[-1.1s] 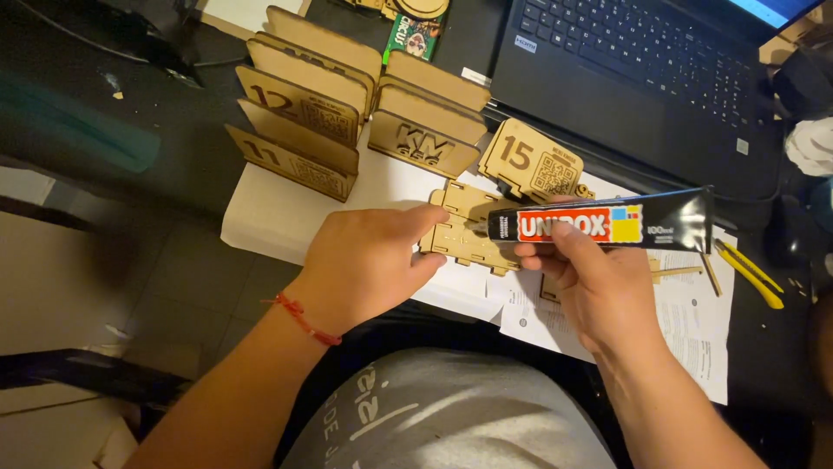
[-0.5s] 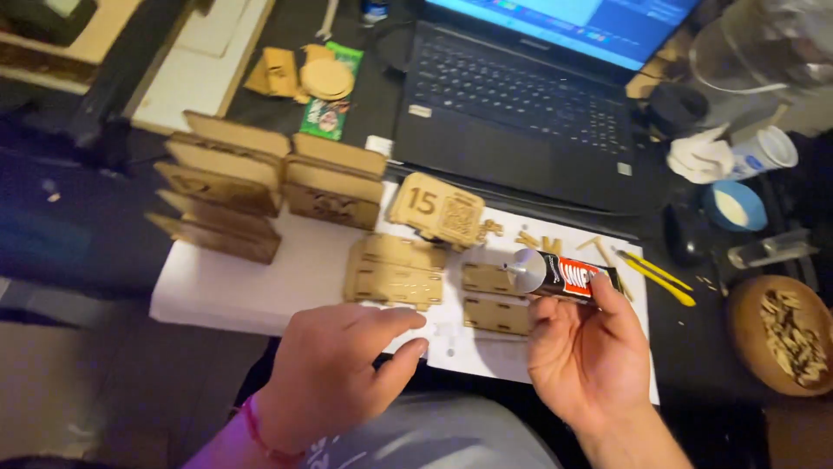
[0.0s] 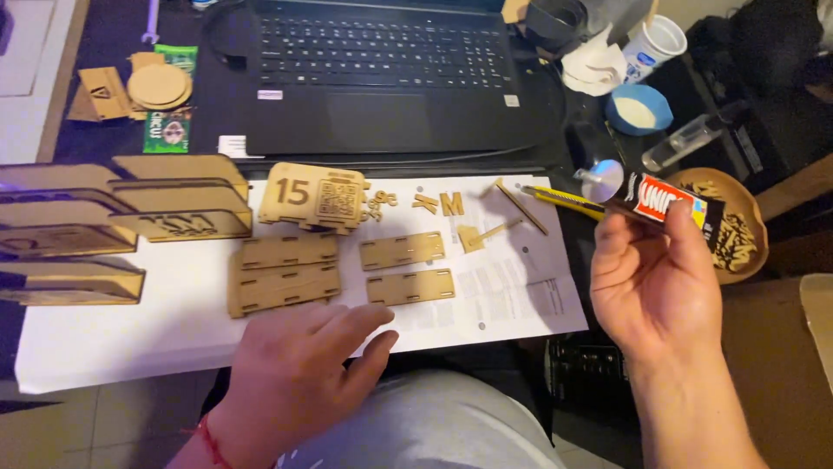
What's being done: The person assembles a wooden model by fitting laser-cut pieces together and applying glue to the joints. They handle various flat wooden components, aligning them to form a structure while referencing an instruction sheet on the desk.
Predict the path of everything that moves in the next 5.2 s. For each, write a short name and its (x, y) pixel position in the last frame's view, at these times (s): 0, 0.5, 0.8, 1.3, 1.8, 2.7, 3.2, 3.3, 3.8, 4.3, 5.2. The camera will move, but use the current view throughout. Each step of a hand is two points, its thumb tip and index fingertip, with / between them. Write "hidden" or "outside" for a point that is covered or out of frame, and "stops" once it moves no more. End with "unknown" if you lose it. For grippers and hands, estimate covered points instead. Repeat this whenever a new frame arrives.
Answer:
Unipox glue tube: (655, 201) (566, 252) (573, 255) (541, 252) stops
left hand: (392, 333)/(386, 323) (509, 237)/(507, 245) (510, 258)/(524, 244) (503, 254)/(516, 234) (512, 203)/(543, 216) (446, 370)/(484, 340) (331, 329)/(336, 319) (332, 341)/(316, 352) (333, 365)/(319, 368) (353, 355)/(346, 355) (377, 343)/(364, 333)
right hand: (681, 206)/(650, 193) (568, 248)/(542, 253) (567, 251)/(549, 263) (617, 297)/(586, 282) (636, 327)/(628, 310) (518, 261)/(504, 249) (497, 210)/(489, 195) (496, 211)/(488, 186) (446, 260)/(432, 233) (439, 255)/(434, 223) (442, 257)/(435, 227)

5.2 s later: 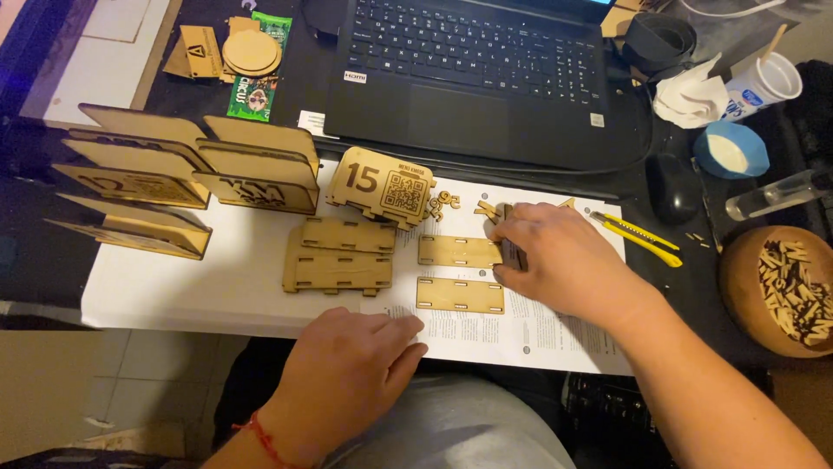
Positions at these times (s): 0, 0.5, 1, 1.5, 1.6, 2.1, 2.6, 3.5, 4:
slotted rectangular wooden plate: (461, 251) (465, 248) (524, 281) (459, 336) (442, 331) (378, 329) (392, 333) (492, 366) (553, 339)
left hand: (422, 348)/(410, 335) (416, 348)/(418, 328) (441, 318)/(413, 304) (432, 345)/(433, 283) (422, 328)/(421, 281) (357, 327)/(355, 273) (368, 331)/(366, 277) (493, 349)/(505, 317) (553, 301)/(544, 299)
right hand: (498, 273)/(495, 240) (500, 277)/(502, 237) (566, 320)/(570, 270) (508, 394)/(509, 347) (499, 389)/(499, 336) (581, 256)/(567, 240) (582, 250)/(565, 242) (580, 249)/(566, 240) (578, 248)/(577, 245)

